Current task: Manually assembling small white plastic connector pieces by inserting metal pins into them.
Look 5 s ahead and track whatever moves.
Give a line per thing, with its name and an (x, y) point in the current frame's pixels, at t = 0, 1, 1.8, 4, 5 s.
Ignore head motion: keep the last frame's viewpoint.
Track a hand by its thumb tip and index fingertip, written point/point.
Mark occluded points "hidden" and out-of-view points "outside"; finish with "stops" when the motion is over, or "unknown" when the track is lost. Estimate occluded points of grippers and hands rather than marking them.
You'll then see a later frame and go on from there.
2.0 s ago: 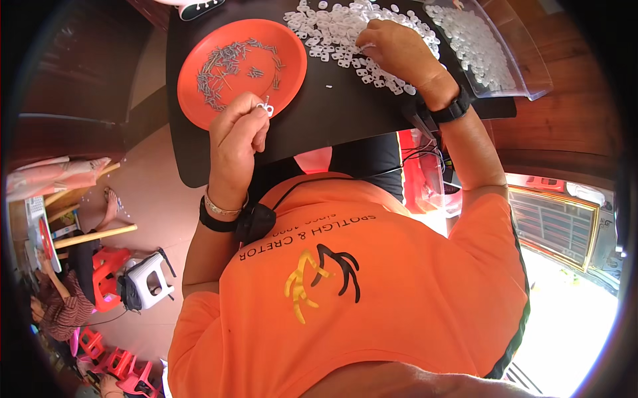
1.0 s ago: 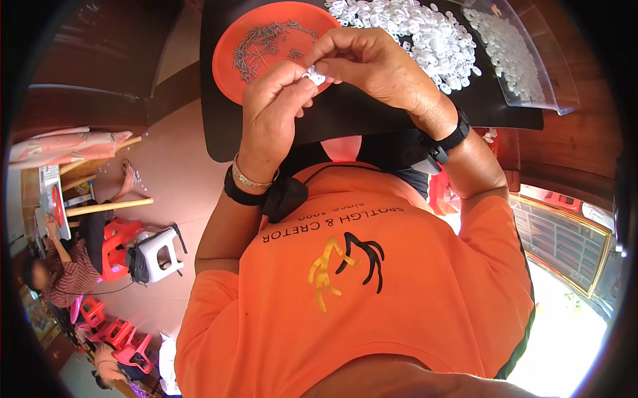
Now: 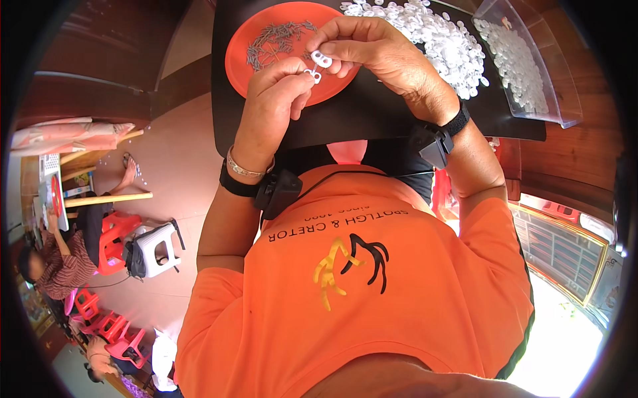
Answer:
white plastic connector piece with metal pin: (313, 76) (320, 76) (324, 90) hidden hidden
white plastic connector piece: (321, 59) (318, 66) (326, 81) hidden hidden
left hand: (308, 71)/(304, 94) (311, 72)/(324, 84) (306, 78)/(322, 90) unknown
right hand: (322, 50)/(311, 50) (324, 89)/(312, 65) (318, 104)/(319, 76) (306, 75)/(306, 73) (280, 51)/(273, 49)

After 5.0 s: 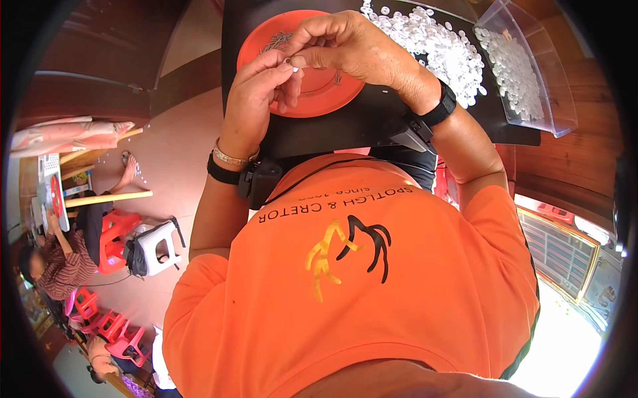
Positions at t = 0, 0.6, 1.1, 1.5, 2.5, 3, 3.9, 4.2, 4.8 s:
white plastic connector piece: (294, 68) (276, 70) (265, 87) (274, 88) (323, 74) (327, 79) (309, 92) (318, 91) (340, 69)
small metal pin: hidden hidden hidden hidden (333, 59) (325, 72) (314, 87) (324, 86) (344, 63)
left hand: (285, 64)/(297, 76) (272, 71)/(281, 81) (263, 89)/(273, 93) (272, 90)/(280, 97) (322, 77)/(327, 89) (326, 80)/(322, 98) (308, 94)/(312, 105) (316, 93)/(319, 105) (337, 68)/(345, 83)
right hand: (296, 61)/(289, 59) (320, 60)/(318, 54) (308, 59)/(303, 55) (307, 64)/(302, 57) (339, 54)/(337, 63) (332, 71)/(327, 75) (424, 46)/(426, 39) (427, 45)/(426, 39) (360, 74)/(350, 67)

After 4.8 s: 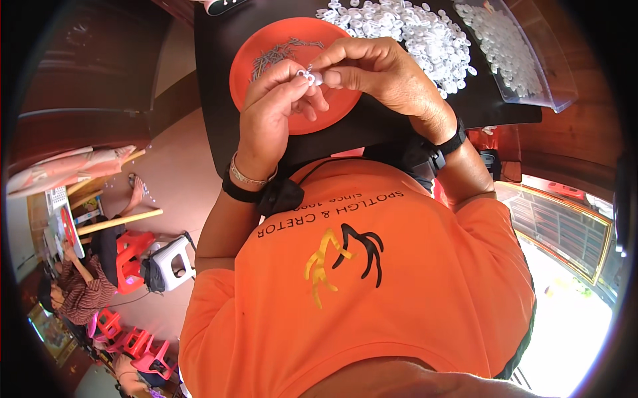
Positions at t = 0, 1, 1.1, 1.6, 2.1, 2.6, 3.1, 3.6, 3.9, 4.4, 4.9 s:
white plastic connector piece: (306, 77) (286, 78) (295, 80) (299, 85) (299, 84) (301, 84) (304, 84) (308, 89) (308, 87) (312, 88) hidden
small metal pin: (309, 69) (287, 70) (298, 72) (302, 79) (301, 78) hidden hidden hidden hidden hidden hidden
white plastic connector piece: (317, 78) (304, 75) (307, 66) (305, 70) (305, 69) (304, 72) (303, 74) (307, 79) (309, 79) (312, 84) hidden
left hand: (302, 76)/(314, 90) (280, 79)/(295, 89) (288, 81)/(299, 93) (296, 88)/(301, 101) (297, 86)/(302, 99) (299, 87)/(304, 100) (295, 81)/(310, 87) (298, 80)/(314, 82) (293, 77)/(311, 81) (296, 80)/(312, 93) (290, 83)/(307, 92)
right hand: (328, 77)/(317, 72) (317, 73)/(310, 70) (319, 67)/(310, 63) (316, 71)/(308, 64) (315, 71)/(306, 64) (313, 74)/(305, 69) (310, 91)/(303, 71) (315, 98)/(307, 77) (305, 98)/(303, 72) (308, 96)/(310, 83) (509, 2)/outside

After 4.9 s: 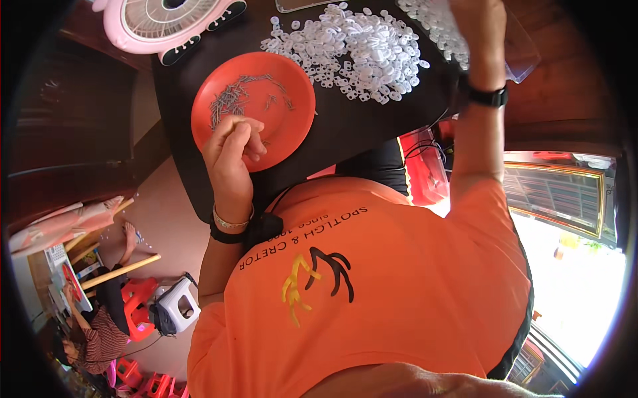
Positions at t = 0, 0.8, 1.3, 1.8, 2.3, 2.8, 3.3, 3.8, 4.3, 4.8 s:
white plastic connector piece: hidden hidden (304, 75) (270, 126) (215, 131) (210, 136) (231, 122) (241, 120) (241, 122) (240, 125)
small metal pin: hidden hidden hidden hidden hidden hidden (240, 98) (239, 113) (239, 117) (239, 121)
left hand: (242, 124)/(259, 128) (260, 129)/(276, 140) (261, 125)/(277, 132) (270, 128)/(274, 138) (216, 135)/(229, 143) (207, 139)/(221, 148) (228, 125)/(243, 134) (239, 123)/(252, 130) (240, 125)/(252, 133) (243, 128)/(255, 132)
right hand: outside (336, 59)/(336, 57) (309, 75)/(306, 71) (273, 122)/(267, 118) (261, 91)/(258, 85) (251, 100)/(249, 95) (245, 98)/(242, 100) (237, 104)/(245, 114) (237, 109)/(244, 120) (240, 116)/(247, 125)

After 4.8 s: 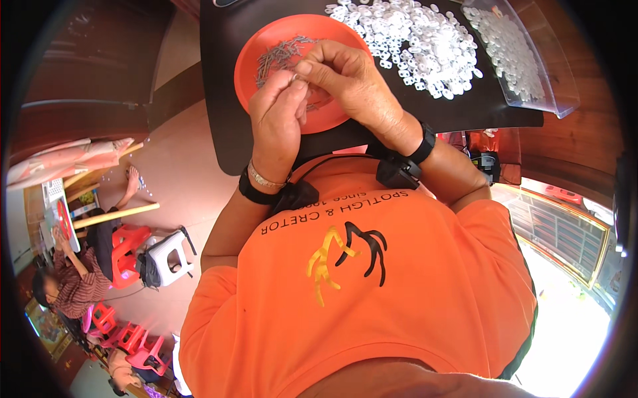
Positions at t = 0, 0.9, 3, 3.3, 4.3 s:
right hand: (301, 68)/(304, 79) (369, 25)/(373, 19) (322, 54)/(315, 51) (319, 58)/(311, 52) (308, 88)/(305, 62)

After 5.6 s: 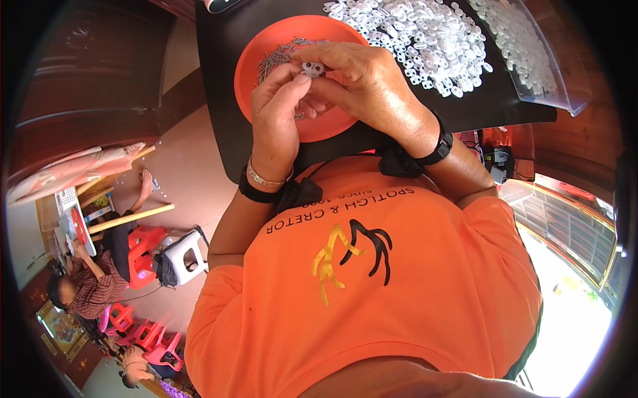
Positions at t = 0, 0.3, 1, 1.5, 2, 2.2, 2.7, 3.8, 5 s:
white plastic connector piece: (311, 77) (309, 81) (304, 81) (313, 82) (310, 80) (314, 79) (318, 79) (316, 83) (332, 89)
white plastic connector piece: (313, 69) (307, 73) (307, 72) (309, 73) (308, 70) (310, 69) (315, 71) (317, 78) (331, 82)
left hand: (299, 75)/(319, 75) (295, 78)/(313, 78) (303, 81)/(311, 91) (308, 82)/(313, 96) (303, 81)/(314, 85) (303, 79)/(317, 77) (305, 75)/(316, 87) (295, 76)/(316, 85) (311, 81)/(322, 94)
right hand: (313, 84)/(303, 60) (311, 87)/(296, 63) (317, 76)/(306, 68) (323, 70)/(308, 64) (319, 85)/(306, 70) (318, 92)/(306, 70) (313, 94)/(307, 69) (313, 92)/(312, 78) (328, 102)/(323, 76)

